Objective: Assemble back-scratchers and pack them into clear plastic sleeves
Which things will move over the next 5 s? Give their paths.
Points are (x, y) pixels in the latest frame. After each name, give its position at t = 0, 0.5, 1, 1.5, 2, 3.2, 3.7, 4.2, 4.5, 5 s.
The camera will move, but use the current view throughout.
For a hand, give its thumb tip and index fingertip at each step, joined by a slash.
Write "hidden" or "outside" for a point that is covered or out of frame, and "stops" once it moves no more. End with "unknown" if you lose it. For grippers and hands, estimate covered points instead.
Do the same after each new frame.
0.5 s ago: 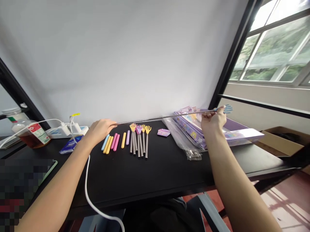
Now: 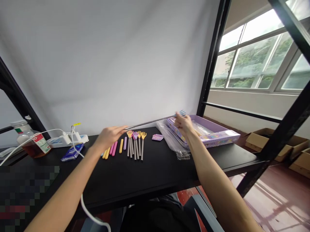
blue telescopic back-scratcher: (148, 123) (143, 127) (145, 125) (149, 125) (136, 125) (142, 122) (139, 135) (141, 129) (146, 123) (146, 129)
left hand: (126, 131)/(128, 128) (132, 134)/(132, 133) (104, 134)/(106, 132) (110, 136)/(113, 133) (121, 130)/(124, 129) (103, 129)/(105, 128) (135, 138)/(136, 138) (137, 132)/(137, 131) (145, 130)/(144, 135) (144, 135)/(143, 140)
right hand: (175, 112)/(179, 119) (161, 115)/(166, 123) (206, 108)/(200, 118) (198, 107)/(194, 113) (159, 120)/(161, 121) (189, 108)/(189, 118) (142, 136)/(148, 139) (156, 116)/(154, 122) (165, 120)/(164, 121) (172, 129)/(171, 128)

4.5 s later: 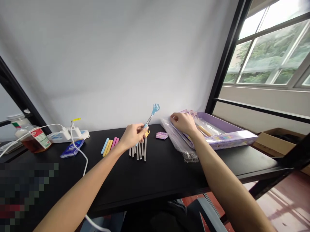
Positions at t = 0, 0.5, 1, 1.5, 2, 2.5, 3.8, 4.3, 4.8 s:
blue telescopic back-scratcher: (150, 120) (150, 126) (139, 119) (146, 121) (149, 119) (149, 131) (152, 133) (150, 128) (145, 127)
clear plastic sleeve: hidden (177, 136) (153, 132) (141, 131) (133, 124) (120, 128) (121, 134) (126, 133) (136, 129)
left hand: (149, 127)/(147, 132) (148, 133)/(146, 138) (141, 122)/(147, 126) (146, 125)/(150, 127) (133, 124)/(122, 116) (134, 126)/(127, 120) (127, 121)/(134, 123) (127, 123)/(134, 123) (144, 128)/(144, 127)
right hand: (170, 116)/(170, 118) (178, 126)/(176, 125) (147, 137)/(143, 136) (139, 137)/(143, 139) (152, 124)/(151, 131) (157, 132)/(157, 134) (161, 131)/(161, 134) (160, 128)/(160, 130) (154, 130)/(158, 127)

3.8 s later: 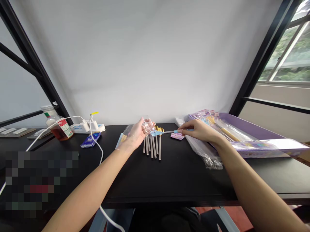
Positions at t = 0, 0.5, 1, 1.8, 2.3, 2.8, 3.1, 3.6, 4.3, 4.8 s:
blue telescopic back-scratcher: (168, 132) (167, 127) (162, 125) (154, 126) (148, 123) (145, 120) (144, 121) (144, 122) (146, 123) (151, 126)
clear plastic sleeve: (137, 130) (142, 130) (152, 127) (140, 122) (142, 121) (143, 120) (142, 121) (141, 122) (144, 123) (150, 125)
left hand: (143, 118)/(150, 120) (143, 120)/(150, 120) (161, 126)/(161, 125) (162, 124)/(161, 125) (160, 121)/(160, 123) (159, 120)/(159, 122) (157, 119)/(156, 122) (158, 120)/(158, 122) (158, 121)/(157, 122) (170, 133)/(166, 130)
right hand: (179, 131)/(178, 134) (178, 128)/(177, 130) (172, 130)/(176, 126) (173, 131)/(173, 125) (172, 132)/(175, 131) (170, 137)/(180, 132) (172, 133)/(176, 130) (173, 136)/(177, 131) (179, 128)/(174, 123) (170, 142)/(174, 135)

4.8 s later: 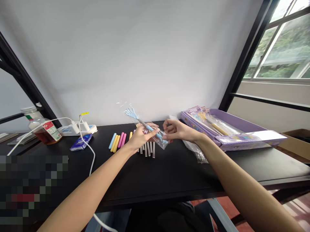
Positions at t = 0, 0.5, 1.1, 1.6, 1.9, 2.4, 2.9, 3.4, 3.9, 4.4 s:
blue telescopic back-scratcher: (144, 124) (160, 147) (177, 174) (179, 177) stops
clear plastic sleeve: (142, 124) (159, 145) (180, 175) (182, 178) stops
small purple label card: hidden hidden (169, 132) (169, 132) (168, 132) (170, 132) (172, 128) (162, 129) (157, 131) (158, 134)
left hand: (163, 131)/(159, 128) (149, 122)/(145, 121) (157, 137)/(156, 133) (154, 135)/(156, 134) (150, 134)/(155, 139) (155, 133)/(157, 133) (157, 134)/(159, 133) (160, 130)/(158, 132) (158, 128)/(159, 131) (158, 128)/(159, 130)
right hand: (163, 139)/(167, 132) (176, 163)/(174, 145) (172, 136)/(171, 134) (172, 135)/(171, 133) (170, 134)/(171, 133) (172, 134)/(170, 129) (171, 128)/(172, 127) (164, 128)/(161, 127) (165, 129)/(161, 129) (163, 130)/(159, 131)

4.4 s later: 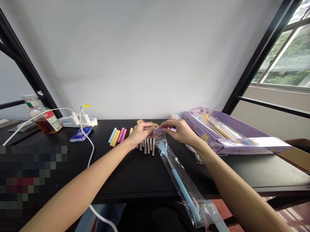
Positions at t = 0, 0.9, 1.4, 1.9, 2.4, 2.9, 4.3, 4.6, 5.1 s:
blue telescopic back-scratcher: (177, 177) (176, 177) (177, 177) (177, 176) (165, 151) (165, 138) (218, 127) (215, 127) (215, 127)
clear plastic sleeve: (179, 178) (179, 178) (180, 178) (179, 176) (166, 150) (165, 138) (218, 127) stops
small purple label card: (158, 132) (157, 136) (158, 137) (155, 137) (144, 119) (139, 113) (208, 111) hidden hidden
yellow handle grip: (131, 131) (131, 131) (131, 131) (131, 131) (131, 131) (131, 131) (131, 131) (130, 134) (130, 139)
left hand: (159, 126)/(160, 128) (155, 126)/(158, 124) (162, 131)/(160, 125) (163, 145)/(164, 127) (152, 122)/(146, 112) (156, 121)/(148, 116) (209, 132)/(211, 123) (171, 122)/(170, 123) (135, 131)/(132, 134)
right hand: (164, 129)/(160, 129) (161, 135)/(154, 133) (165, 129)/(165, 131) (165, 128)/(170, 135) (159, 144)/(168, 149) (160, 140)/(167, 146) (217, 117)/(215, 114) (182, 111)/(179, 113) (158, 139)/(158, 135)

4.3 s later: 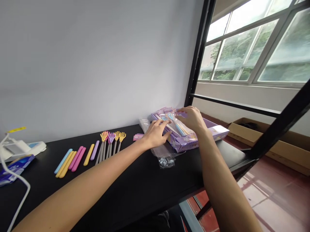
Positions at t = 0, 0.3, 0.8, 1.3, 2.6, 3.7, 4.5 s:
blue telescopic back-scratcher: (178, 126) (171, 128) stops
clear plastic sleeve: (178, 126) (171, 128) stops
metal rod with yellow claw: (120, 144) (120, 144) (119, 154) (112, 143) (118, 127) (109, 134) (113, 142)
yellow handle grip: (89, 155) (88, 157) (87, 160) (90, 159) (105, 143) (101, 145) (97, 146)
left hand: (170, 132)/(172, 123) (133, 130)/(134, 131) (92, 150)/(89, 154) (90, 152)/(94, 145) (107, 145)/(112, 137) (102, 146)/(106, 144) (100, 147)/(102, 146)
right hand: (176, 116)/(175, 113) (140, 118)/(140, 119) (124, 151)/(123, 147) (117, 141)/(120, 137) (130, 116)/(133, 119) (119, 131)/(126, 130) (135, 109)/(133, 131)

